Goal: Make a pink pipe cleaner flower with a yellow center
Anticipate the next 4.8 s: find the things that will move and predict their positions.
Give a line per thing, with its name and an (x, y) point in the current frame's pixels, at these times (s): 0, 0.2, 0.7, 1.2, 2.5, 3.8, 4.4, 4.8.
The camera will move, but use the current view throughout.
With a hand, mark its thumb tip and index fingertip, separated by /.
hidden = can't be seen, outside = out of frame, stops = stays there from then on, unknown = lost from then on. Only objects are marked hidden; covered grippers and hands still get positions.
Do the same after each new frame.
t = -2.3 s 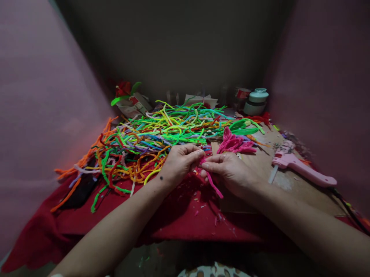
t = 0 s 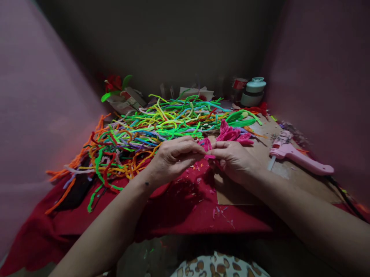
pink pipe cleaner petal: (208, 149) (205, 150) (204, 151) (206, 153) (206, 150) (210, 151) (211, 158) (209, 148)
left hand: (202, 157)/(207, 158) (199, 159)/(202, 161) (199, 159)/(197, 164) (203, 164)/(202, 167) (211, 160)/(200, 163) (216, 165)/(213, 158) (213, 159)/(209, 165) (207, 155)/(205, 156)
right hand: (207, 157)/(209, 155) (207, 160)/(211, 157) (205, 160)/(209, 162) (205, 161)/(209, 161) (203, 153)/(208, 156) (208, 150)/(213, 155) (210, 140)/(215, 151) (206, 149)/(207, 152)

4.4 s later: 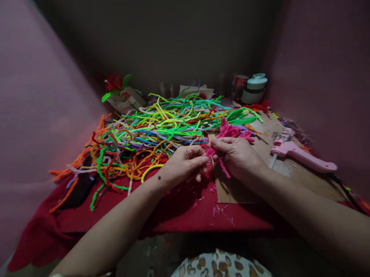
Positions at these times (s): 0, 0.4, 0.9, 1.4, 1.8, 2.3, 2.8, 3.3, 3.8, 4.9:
pink pipe cleaner petal: (210, 156) (209, 146) (207, 144) (202, 143) (203, 144) (203, 144) (208, 148) (208, 149) (206, 143) (207, 148)
left hand: (213, 158)/(208, 164) (207, 154)/(205, 155) (205, 149)/(200, 151) (202, 148)/(198, 148) (207, 151)/(202, 151) (205, 150)/(201, 147) (210, 153)/(207, 154) (207, 152)/(205, 155) stops
right hand: (210, 138)/(214, 149) (205, 148)/(206, 150) (204, 150)/(207, 159) (210, 144)/(211, 145) (206, 148)/(208, 151) (208, 146)/(213, 159) (209, 138)/(209, 144) (213, 137)/(214, 144) (207, 143)/(211, 149) (208, 153)/(207, 150)

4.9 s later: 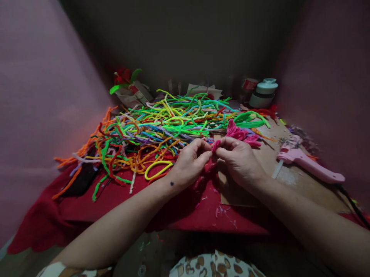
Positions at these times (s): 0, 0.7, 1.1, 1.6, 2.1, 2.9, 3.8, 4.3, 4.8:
pink pipe cleaner petal: (214, 148) (212, 150) (209, 146) (211, 143) (206, 151) (207, 155) (207, 159) (208, 164) (207, 155)
left hand: (214, 152)/(212, 153) (215, 151)/(214, 155) (211, 146)/(210, 149) (215, 151)/(211, 151) (212, 151)/(209, 155) (207, 148)/(209, 151) (203, 157)/(204, 163) (208, 160)/(207, 166) (209, 154)/(210, 155)
right hand: (215, 153)/(214, 150) (215, 154)/(212, 139) (207, 153)/(211, 156) (212, 148)/(212, 151) (211, 156)/(209, 165) (207, 160)/(213, 166) (205, 167)/(209, 173) (204, 171)/(208, 175) (205, 158)/(209, 164)

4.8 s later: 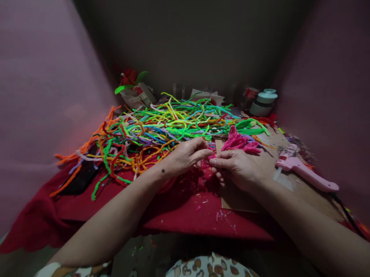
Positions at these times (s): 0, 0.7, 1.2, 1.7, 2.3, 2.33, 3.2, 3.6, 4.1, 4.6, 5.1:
left hand: (213, 158)/(213, 159) (211, 151)/(210, 155) (214, 157)/(214, 157) (215, 151)/(208, 161) (214, 151)/(207, 160) (214, 153)/(208, 160) (207, 163)/(207, 160) (209, 166)/(210, 161) (212, 161)/(210, 162) (214, 159)/(211, 159) (216, 160)/(211, 160)
right hand: (208, 162)/(212, 168) (211, 154)/(216, 160) (209, 163)/(212, 166) (206, 165)/(210, 173) (206, 163)/(211, 170) (206, 163)/(211, 170) (208, 163)/(211, 163) stops

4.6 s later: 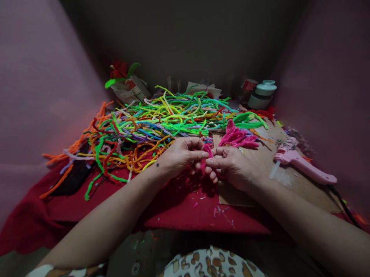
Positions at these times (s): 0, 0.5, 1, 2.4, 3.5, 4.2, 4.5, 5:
pink pipe cleaner petal: (206, 154) (206, 154) (207, 154) (210, 151) (213, 150) (211, 154) (208, 156) (209, 156)
scissors with yellow and red handles: (149, 164) (149, 164) (149, 164) (149, 164) (149, 164) (149, 164) (168, 166) (172, 169)
left hand: (211, 155)/(207, 155) (212, 156)/(208, 156) (211, 157)/(207, 159) (211, 158)/(205, 165) (215, 155)/(210, 159) (199, 145)/(197, 149) (160, 173)/(161, 178) (155, 178)/(170, 165)
right hand: (204, 162)/(208, 161) (205, 162)/(209, 161) (206, 163)/(208, 163) (208, 152)/(215, 158) (218, 147)/(219, 149) (219, 147)/(221, 149) (218, 150)/(218, 151) (215, 152)/(216, 155)

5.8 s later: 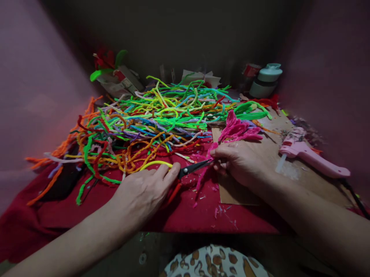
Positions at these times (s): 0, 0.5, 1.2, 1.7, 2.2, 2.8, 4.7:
pink pipe cleaner petal: (209, 156) (210, 156) (209, 154) (207, 147) (202, 150) (200, 152) (201, 157)
scissors with yellow and red handles: (179, 173) (179, 175) (169, 168) (140, 169) (140, 169) (140, 169) hidden
left hand: (157, 181)/(177, 168) (156, 182)/(176, 170) (165, 171)/(170, 160) (204, 157)/(196, 167) (204, 150)/(200, 156) (202, 150)/(197, 155) unknown
right hand: (211, 154)/(215, 161) (211, 155)/(215, 163) (209, 149)/(214, 155) (210, 148)/(211, 157) (205, 155)/(209, 166) (203, 157)/(204, 161) (208, 157)/(210, 158)

